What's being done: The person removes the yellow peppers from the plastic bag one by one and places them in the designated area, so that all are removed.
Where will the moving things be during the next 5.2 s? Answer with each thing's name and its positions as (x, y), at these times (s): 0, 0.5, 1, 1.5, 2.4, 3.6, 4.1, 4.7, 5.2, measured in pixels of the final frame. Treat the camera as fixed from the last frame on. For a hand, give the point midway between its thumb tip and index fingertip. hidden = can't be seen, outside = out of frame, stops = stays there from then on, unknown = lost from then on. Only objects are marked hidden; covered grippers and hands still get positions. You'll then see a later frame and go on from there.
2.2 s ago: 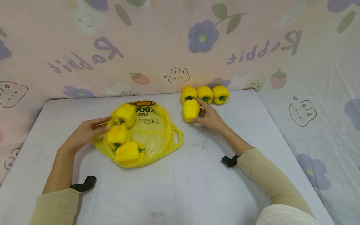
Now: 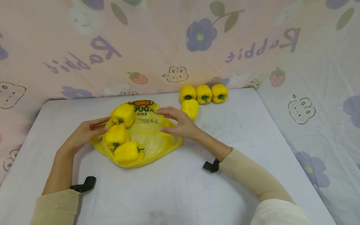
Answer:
yellow bell pepper: (128, 153) (128, 153) (128, 153) (128, 153) (128, 154) (146, 133) (162, 122) (178, 113) (190, 109)
right hand: (160, 122) (143, 135) (132, 145) (127, 151) (128, 155) (146, 133) (163, 122) (180, 112) (192, 108)

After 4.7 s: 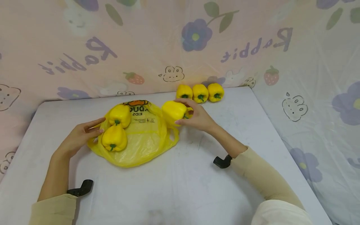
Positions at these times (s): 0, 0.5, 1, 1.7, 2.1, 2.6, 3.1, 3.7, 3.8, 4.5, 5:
yellow bell pepper: (174, 112) (187, 109) (198, 107) (206, 107) (208, 109) (206, 111) stops
right hand: (176, 111) (189, 107) (200, 104) (208, 105) (209, 106) (207, 108) (206, 107) (206, 106) (207, 105) (196, 97) (182, 97)

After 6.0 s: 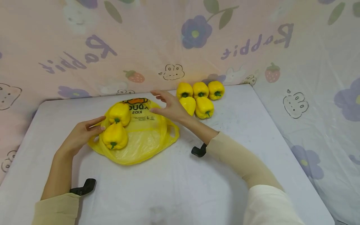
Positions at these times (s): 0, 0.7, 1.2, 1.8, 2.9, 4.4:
yellow bell pepper: (119, 114) (119, 114) (119, 114) (119, 114) (121, 113) (149, 101)
right hand: (151, 100) (134, 103) (129, 107) (125, 110) (123, 108) (150, 97)

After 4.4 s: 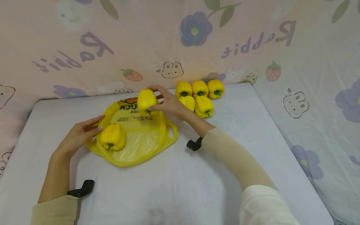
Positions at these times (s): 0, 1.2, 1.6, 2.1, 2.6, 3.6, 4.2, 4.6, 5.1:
yellow bell pepper: (147, 101) (183, 91) (193, 89) (205, 91) (216, 92) (221, 100) (218, 102) stops
right hand: (148, 97) (185, 85) (196, 83) (209, 84) (221, 86) (228, 94) (225, 98) (225, 99) (227, 96)

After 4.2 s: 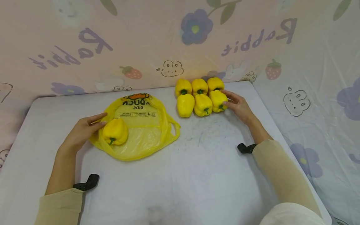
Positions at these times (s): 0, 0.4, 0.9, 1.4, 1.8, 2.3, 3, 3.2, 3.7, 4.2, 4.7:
right hand: (224, 97) (225, 97) (227, 94) (225, 91) (213, 91) (190, 98) (164, 105) (156, 109) (137, 117) (123, 123) (117, 125)

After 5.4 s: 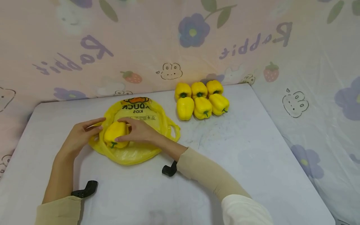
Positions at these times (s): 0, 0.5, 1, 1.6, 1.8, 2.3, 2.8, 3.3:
yellow bell pepper: (116, 135) (123, 130) (134, 125) (148, 124) (155, 122) (169, 123) (183, 127) (190, 128)
right hand: (116, 130) (122, 125) (134, 121) (151, 119) (158, 117) (173, 118) (187, 123) (195, 125)

